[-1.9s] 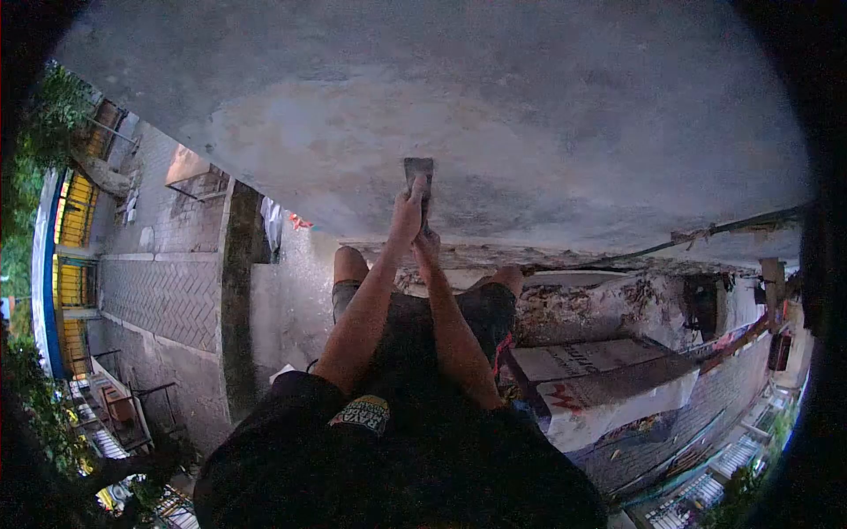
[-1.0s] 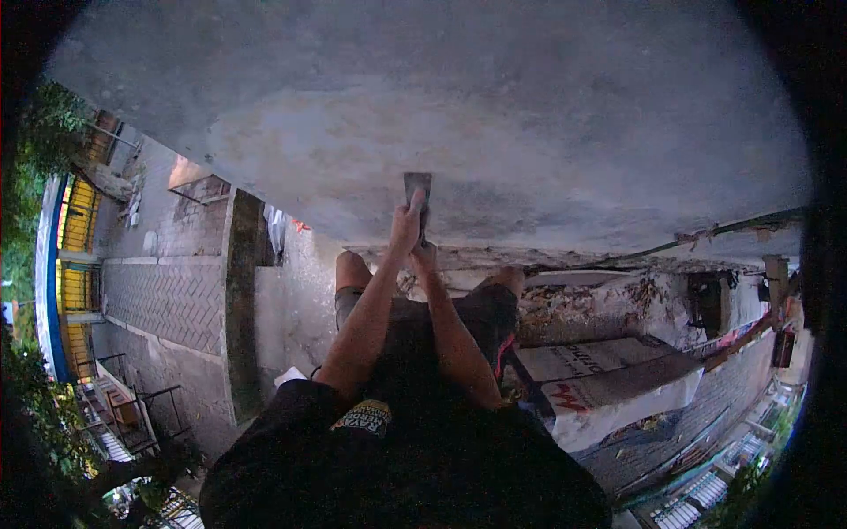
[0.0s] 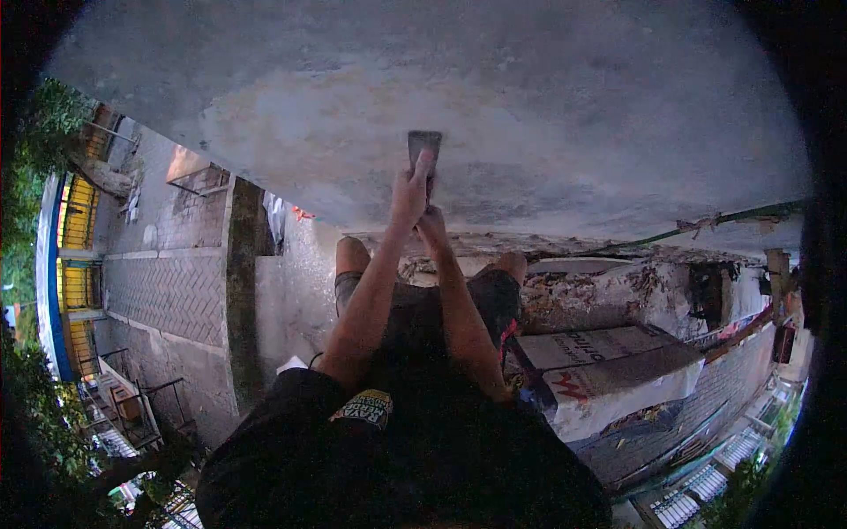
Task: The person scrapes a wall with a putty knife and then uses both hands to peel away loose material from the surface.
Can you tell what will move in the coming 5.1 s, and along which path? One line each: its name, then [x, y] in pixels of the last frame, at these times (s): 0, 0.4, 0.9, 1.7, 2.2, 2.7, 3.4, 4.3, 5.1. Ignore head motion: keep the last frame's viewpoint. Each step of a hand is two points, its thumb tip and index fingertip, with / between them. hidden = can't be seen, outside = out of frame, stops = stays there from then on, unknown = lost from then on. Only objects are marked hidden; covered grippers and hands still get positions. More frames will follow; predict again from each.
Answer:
metal putty knife with dark handle: [425, 165] [438, 118] [446, 125] [435, 116] [437, 135] [438, 118] [449, 137] [437, 138] [439, 135]
left hand: [424, 153]/[429, 181] [434, 111]/[444, 147] [446, 119]/[456, 146] [437, 116]/[448, 140] [435, 126]/[446, 154] [439, 121]/[451, 147] [446, 132]/[453, 145] [441, 131]/[447, 146] [441, 129]/[445, 147]
right hand: [408, 206]/[413, 218] [421, 175]/[421, 191] [426, 174]/[423, 191] [420, 176]/[424, 191] [415, 184]/[419, 186] [431, 172]/[427, 185] [421, 184]/[425, 188] [423, 184]/[425, 197] [422, 181]/[429, 194]

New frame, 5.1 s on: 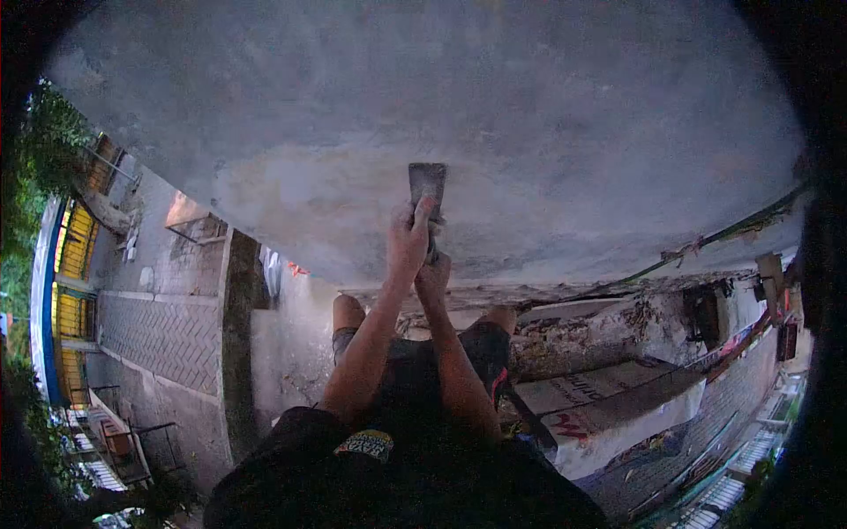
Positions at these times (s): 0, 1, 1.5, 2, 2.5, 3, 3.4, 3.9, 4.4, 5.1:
right hand: [413, 244]/[420, 256] [429, 255]/[426, 257] [433, 248]/[426, 246] [428, 250]/[426, 249] [430, 243]/[427, 242] [429, 245]/[425, 247] [433, 243]/[425, 247] [431, 244]/[424, 249] [430, 250]/[425, 254] [437, 246]/[431, 253]

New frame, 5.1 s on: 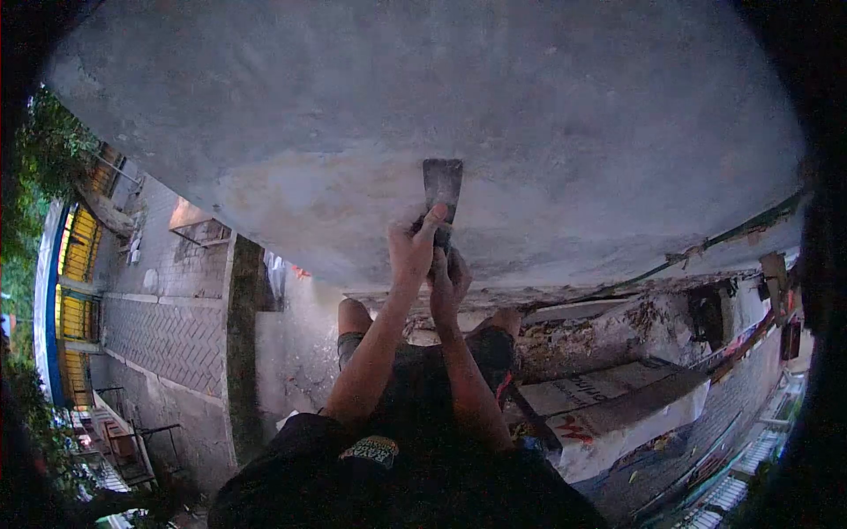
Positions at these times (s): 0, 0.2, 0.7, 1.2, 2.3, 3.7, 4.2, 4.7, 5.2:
metal putty knife with dark handle: [442, 206] [444, 204] [444, 212] [446, 204] [453, 267] [403, 224] stops
left hand: [441, 209]/[440, 224] [440, 208]/[439, 221] [440, 211]/[442, 221] [442, 206]/[445, 214] [358, 277]/[376, 283] [391, 214]/[408, 231] [390, 215]/[406, 237] [393, 218]/[407, 239] [393, 210]/[407, 226]
right hand: [442, 252]/[436, 260] [444, 249]/[439, 252] [444, 256]/[439, 261] [450, 246]/[446, 251] [468, 318]/[469, 300] [400, 267]/[405, 264] [398, 266]/[405, 266] [396, 273]/[400, 273] [394, 260]/[399, 265]

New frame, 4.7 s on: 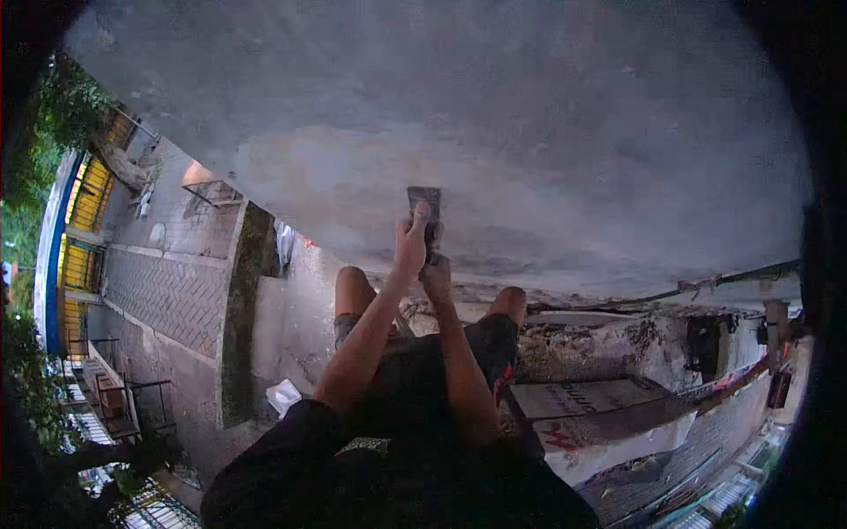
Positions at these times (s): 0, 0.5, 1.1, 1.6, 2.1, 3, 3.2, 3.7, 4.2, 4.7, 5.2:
metal putty knife with dark handle: [427, 218] [426, 213] [451, 228] [451, 233] [458, 241] [471, 237] [476, 241] [474, 238] [477, 240] [486, 241] [485, 241]
left hand: [420, 208]/[430, 231] [421, 200]/[433, 218] [449, 220]/[446, 245] [449, 218]/[451, 245] [456, 229]/[453, 255] [475, 223]/[474, 246] [483, 227]/[473, 251] [481, 228]/[478, 248] [484, 228]/[480, 253] [496, 233]/[493, 254] [486, 230]/[482, 248]
right hand: [413, 262]/[417, 263] [413, 249]/[416, 255] [431, 262]/[430, 264] [429, 262]/[431, 260] [440, 269]/[442, 275] [458, 268]/[459, 270] [454, 269]/[456, 274] [458, 266]/[459, 274] [452, 273]/[455, 281] [459, 274]/[463, 275] [462, 269]/[465, 269]

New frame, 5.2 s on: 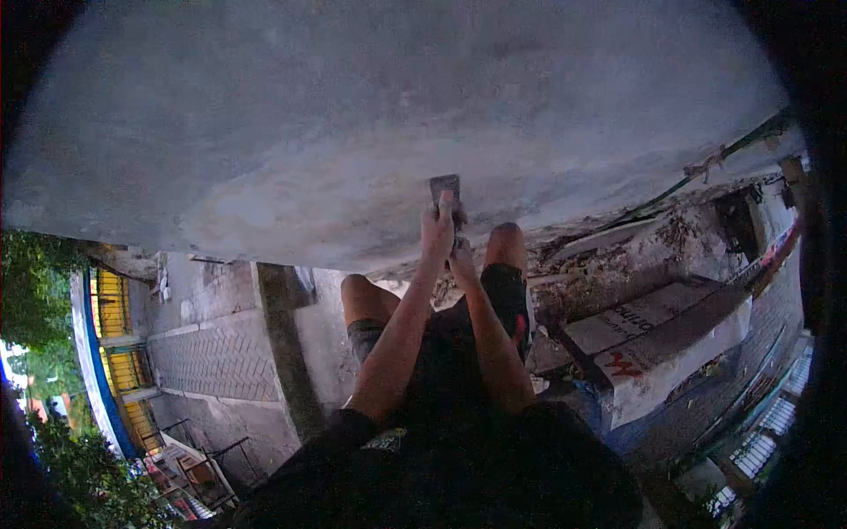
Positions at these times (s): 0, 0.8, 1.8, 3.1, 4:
metal putty knife with dark handle: [449, 206] [434, 199] [430, 203] [405, 245] [413, 231]
left hand: [441, 197]/[448, 215] [430, 190]/[438, 217] [419, 192]/[430, 209] [394, 231]/[404, 248] [398, 220]/[411, 240]
right hand: [438, 243]/[444, 240] [434, 241]/[437, 235] [419, 247]/[423, 242] [414, 290]/[419, 295] [419, 276]/[421, 273]

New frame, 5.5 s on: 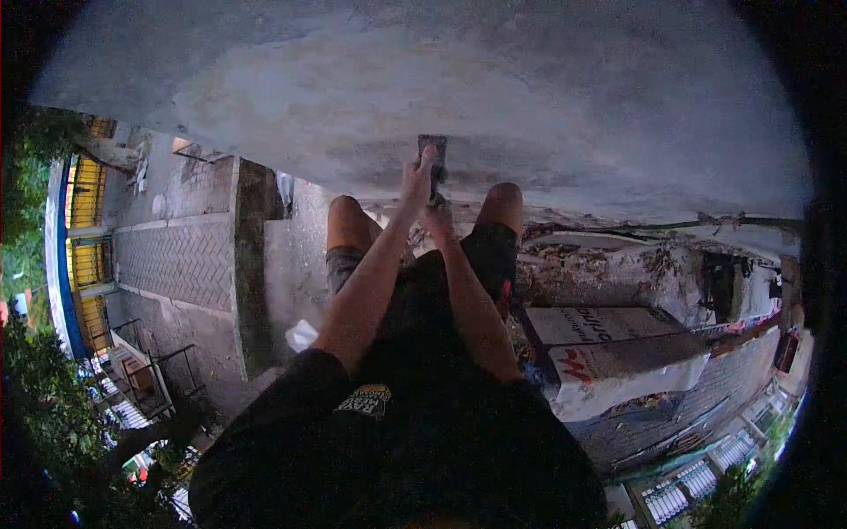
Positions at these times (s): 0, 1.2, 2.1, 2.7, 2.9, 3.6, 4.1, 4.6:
metal putty knife with dark handle: [434, 165] [423, 159] [410, 160] [424, 153] [416, 145] [421, 160] [407, 146] [424, 86]
left hand: [430, 145]/[435, 166] [416, 140]/[428, 160] [406, 147]/[412, 166] [417, 150]/[430, 174] [409, 144]/[422, 168] [412, 161]/[426, 179] [399, 137]/[418, 157] [402, 57]/[440, 90]
right hand: [417, 202]/[422, 189] [415, 192]/[418, 189] [399, 199]/[403, 195] [405, 185]/[409, 180] [402, 182]/[405, 176] [395, 185]/[396, 179] [395, 203]/[397, 194] [418, 154]/[403, 149]

